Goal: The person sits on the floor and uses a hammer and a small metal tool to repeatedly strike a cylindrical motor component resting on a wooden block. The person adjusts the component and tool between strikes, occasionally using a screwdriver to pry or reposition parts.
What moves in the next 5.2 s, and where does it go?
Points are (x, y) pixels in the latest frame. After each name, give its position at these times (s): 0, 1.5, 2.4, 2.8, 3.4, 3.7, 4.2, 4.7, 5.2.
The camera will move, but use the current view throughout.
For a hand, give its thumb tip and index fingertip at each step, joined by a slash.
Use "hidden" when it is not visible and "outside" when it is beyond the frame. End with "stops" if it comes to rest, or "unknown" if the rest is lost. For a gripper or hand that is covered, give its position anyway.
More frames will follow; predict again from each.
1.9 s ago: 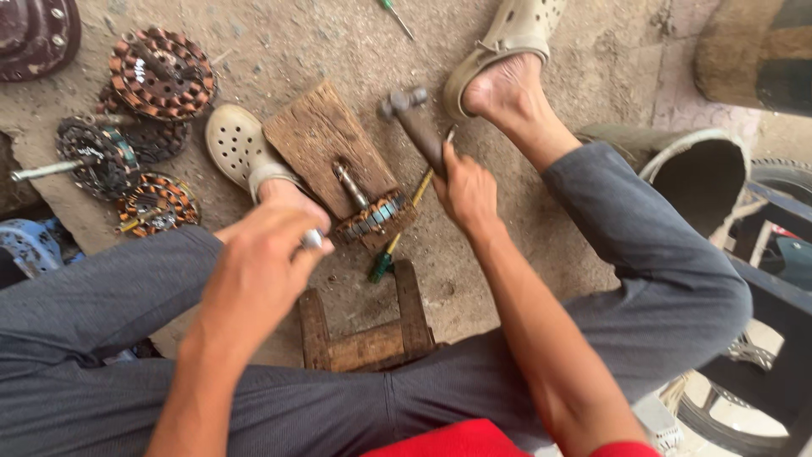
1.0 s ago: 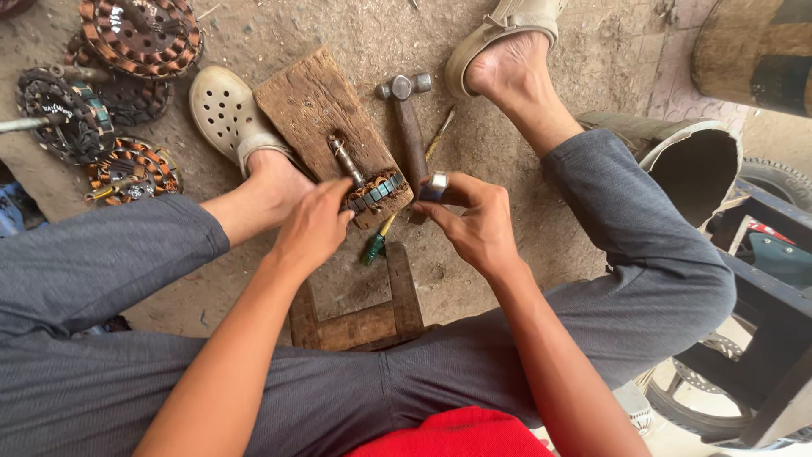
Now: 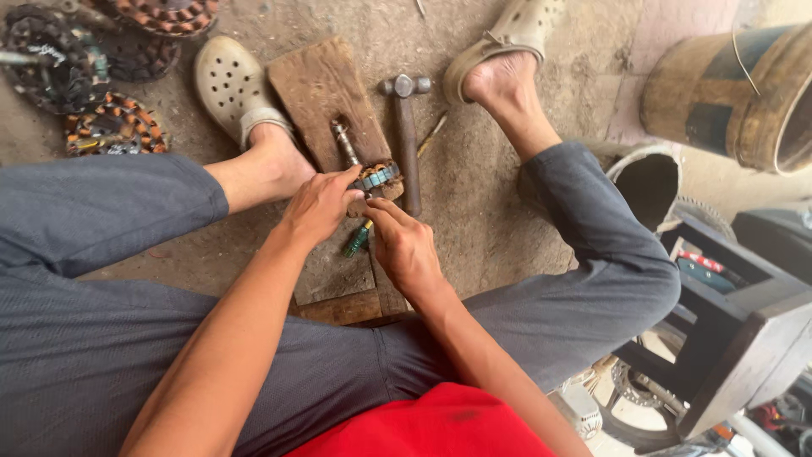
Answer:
metal chisel with blue grip: (370, 199) (396, 163) (412, 221) (410, 221) (403, 223) (402, 223) (406, 211) (389, 206) (393, 200)
left hand: (362, 189)/(359, 162) (363, 184)/(369, 163) (349, 204)/(362, 165) (349, 204)/(362, 164) (354, 205)/(364, 165) stops
right hand: (381, 217)/(367, 201) (396, 156)/(392, 157) (434, 228)/(419, 223) (428, 228)/(413, 227) (421, 233)/(411, 231) (415, 233)/(406, 234) (423, 207)/(404, 211) (391, 211)/(391, 209) (389, 209)/(388, 214)

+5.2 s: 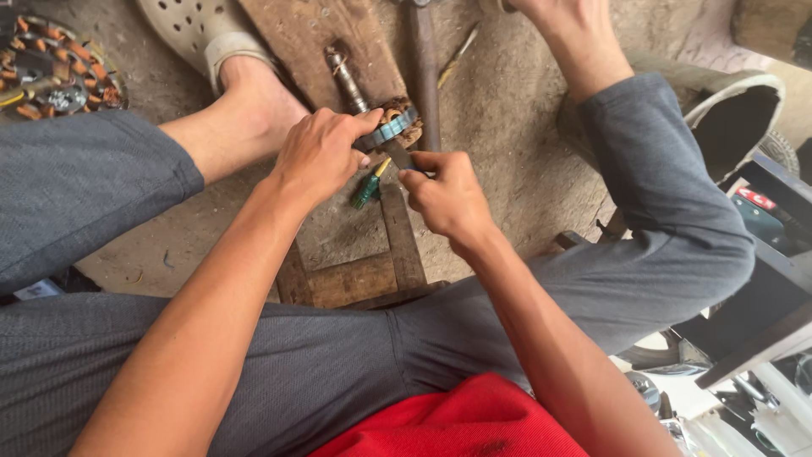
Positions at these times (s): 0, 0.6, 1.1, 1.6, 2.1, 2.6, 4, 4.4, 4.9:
ball-peen hammer with wooden handle: (425, 70) (425, 70) (425, 70) (425, 70) (425, 70) (434, 48) (432, 134) (511, 160) (605, 217)
metal chisel with blue grip: (403, 161) hidden hidden hidden (378, 182) (391, 182) (386, 71) (379, 32) (380, 28)
motor stator with steel shaft: (391, 128) (391, 129) (384, 126) (388, 118) (383, 116) (397, 111) (390, 27) outside outside
wooden block: (324, 48) (324, 48) (324, 48) (324, 48) (324, 48) (324, 48) outside outside outside
left hand: (358, 159)/(375, 114) (383, 167)/(362, 97) (347, 148)/(361, 92) (356, 147)/(373, 101) (360, 147)/(375, 100) (394, 141)/(389, 93) (356, 68)/outside (357, 42)/outside (354, 41)/outside
right hand: (398, 176)/(397, 178) (400, 177)/(390, 168) (391, 169)/(400, 169) (381, 173)/(391, 166) (432, 101)/(430, 114) (433, 56)/(448, 75) (420, 148)/(448, 141) (497, 196)/(512, 166) (526, 267)/(534, 216)

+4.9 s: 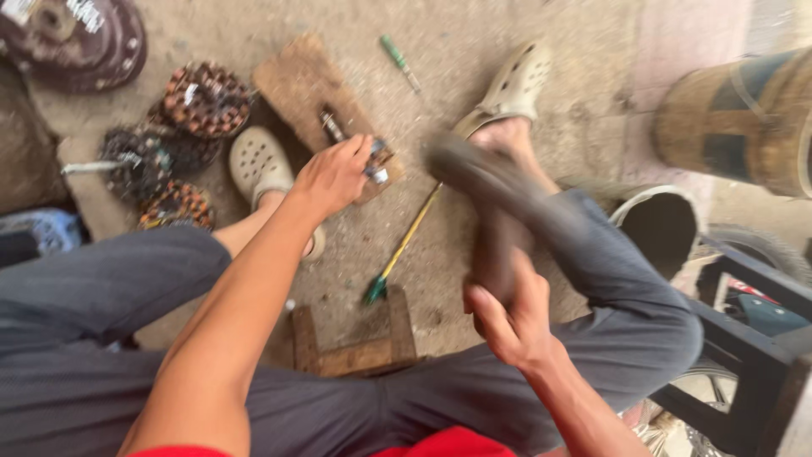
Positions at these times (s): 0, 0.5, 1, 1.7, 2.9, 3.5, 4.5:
ball-peen hammer with wooden handle: (497, 241) (503, 237) (436, 230) (496, 269) (490, 240) (502, 247) (450, 235)
metal chisel with blue grip: (374, 170) (371, 169) (374, 172) (383, 181) (377, 191) (377, 178) (372, 193)
motor stator with steel shaft: (374, 151) (377, 162) (373, 160) (384, 160) (377, 174) (382, 159) (371, 177)
left hand: (359, 179)/(364, 141) (368, 176)/(365, 152) (367, 184)/(368, 153) (367, 192)/(378, 162) (365, 195)/(380, 169) (365, 197)/(379, 168) (359, 182)/(380, 164)
right hand: (456, 278)/(460, 249) (488, 285)/(494, 271) (433, 265)/(448, 244) (452, 292)/(462, 261) (459, 282)/(462, 286) (455, 282)/(459, 274) (453, 266)/(470, 248)

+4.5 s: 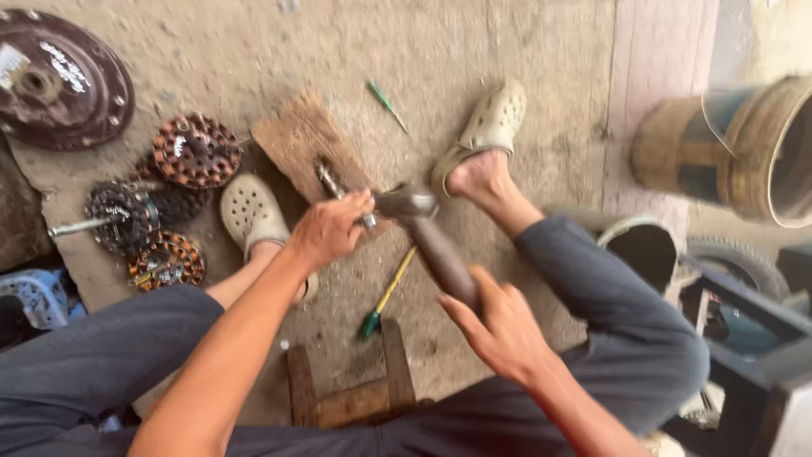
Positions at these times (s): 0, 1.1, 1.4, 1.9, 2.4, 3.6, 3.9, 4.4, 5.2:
ball-peen hammer with wooden handle: (444, 260) (521, 273) (461, 265) (395, 245) (456, 239) (452, 234) (460, 245) (467, 255) (462, 258)
metal chisel with blue grip: (367, 218) (361, 205) (353, 202) (379, 136) (341, 212) (372, 204) (351, 193) (342, 176) (335, 174)
left hand: (354, 209)/(373, 189) (372, 212)/(375, 192) (364, 204)/(363, 192) (399, 133)/(387, 134) (347, 215)/(338, 201) (374, 210)/(362, 205) (369, 194)/(353, 187) (352, 193)/(343, 183) (354, 190)/(351, 178)
right hand: (447, 293)/(463, 273) (506, 290)/(502, 298) (451, 278)/(453, 285) (393, 265)/(400, 265) (449, 237)/(442, 252) (439, 237)/(434, 249) (451, 248)/(443, 257) (456, 255)/(449, 261) (452, 259)/(446, 265)

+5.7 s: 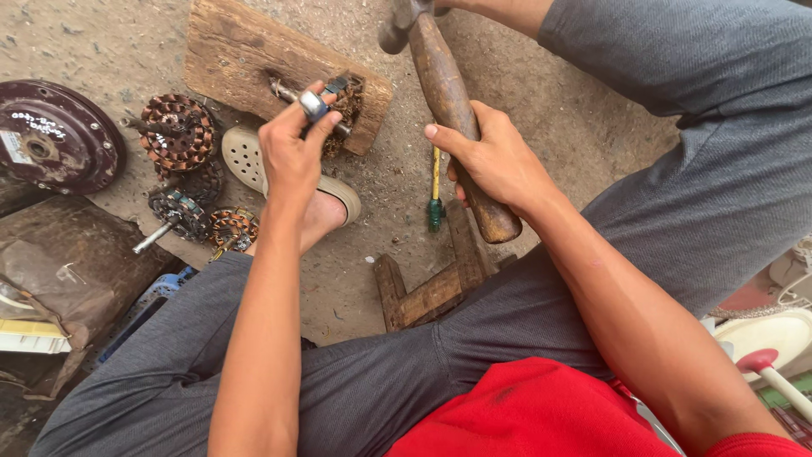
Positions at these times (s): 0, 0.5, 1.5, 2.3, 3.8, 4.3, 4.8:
ball-peen hammer with wooden handle: (453, 114) (427, 119) (393, 166) (463, 154) (494, 133) (442, 175) (425, 174)
metal chisel with blue grip: (315, 108) (315, 115) hidden (361, 97) (362, 110) (369, 121) hidden
left hand: (333, 112)/(326, 92) (332, 106)/(325, 89) (343, 115)/(334, 116) (366, 107)/(349, 85) (376, 128)/(362, 104) (372, 123)/(368, 114) (368, 124)/(350, 90)
right hand: (429, 128)/(445, 134) (428, 160)/(441, 142) (399, 206)/(425, 171) (491, 232)/(511, 210) (490, 226)/(505, 199) (485, 246)/(500, 210) (475, 233)/(498, 202)

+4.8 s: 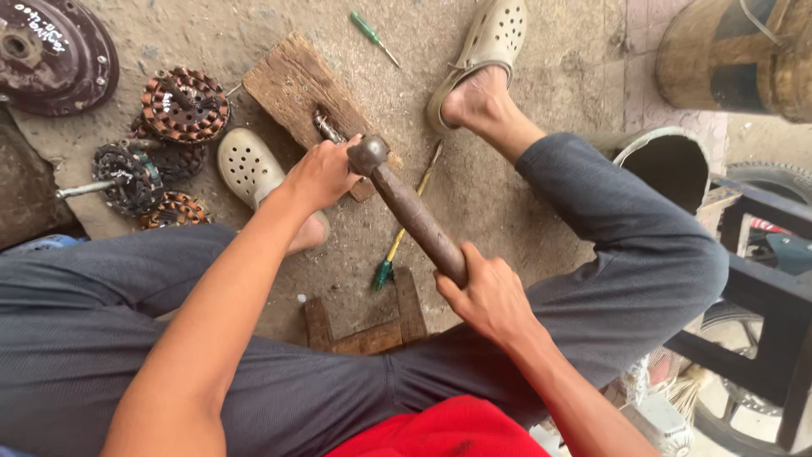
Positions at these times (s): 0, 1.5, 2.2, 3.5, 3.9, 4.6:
ball-peen hammer with wooden handle: (416, 222) (385, 204) (403, 197) (397, 205) (412, 197) (406, 210)
metal chisel with blue grip: hidden (339, 166) (340, 157) (346, 162) (358, 167) (361, 170)
left hand: (363, 171)/(359, 140) (346, 172)/(338, 162) (347, 178)/(342, 163) (350, 167)/(348, 156) (356, 162)/(356, 150) (358, 162)/(359, 149)
right hand: (442, 280)/(463, 263) (400, 253)/(419, 236) (409, 259)/(429, 252) (413, 254)/(432, 243) (419, 241)/(435, 229) (417, 252)/(433, 238)

